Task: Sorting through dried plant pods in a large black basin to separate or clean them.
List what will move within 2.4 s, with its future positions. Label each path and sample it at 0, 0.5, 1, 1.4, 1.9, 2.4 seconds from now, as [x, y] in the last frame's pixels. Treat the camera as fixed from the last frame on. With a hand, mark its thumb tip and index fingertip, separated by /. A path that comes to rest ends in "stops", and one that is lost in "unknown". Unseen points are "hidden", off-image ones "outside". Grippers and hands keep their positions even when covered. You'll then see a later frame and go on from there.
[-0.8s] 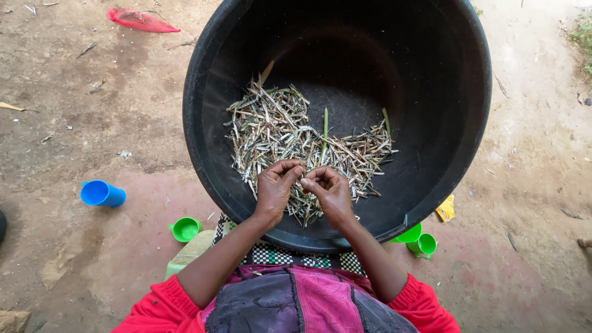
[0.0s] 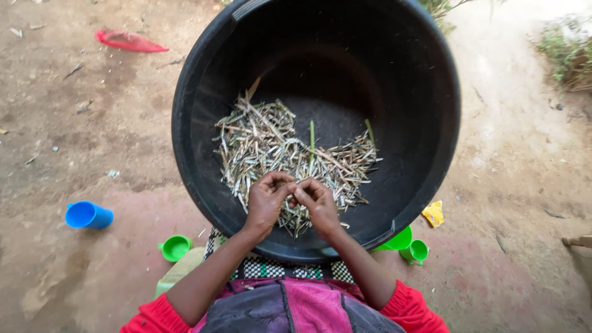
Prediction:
small dried plant pod: [296, 184] [295, 193] [296, 192] [298, 192] [296, 200] [301, 197]
left hand: [294, 183]/[293, 177] [291, 193]/[293, 187] [291, 194]/[293, 188] [292, 196]/[292, 190] [286, 191]/[287, 191] [298, 198]/[292, 187]
right hand: [295, 190]/[294, 192] [294, 200]/[297, 194] [292, 202]/[297, 203] [300, 196]/[302, 198] [311, 193]/[314, 195] [306, 201]/[308, 195]

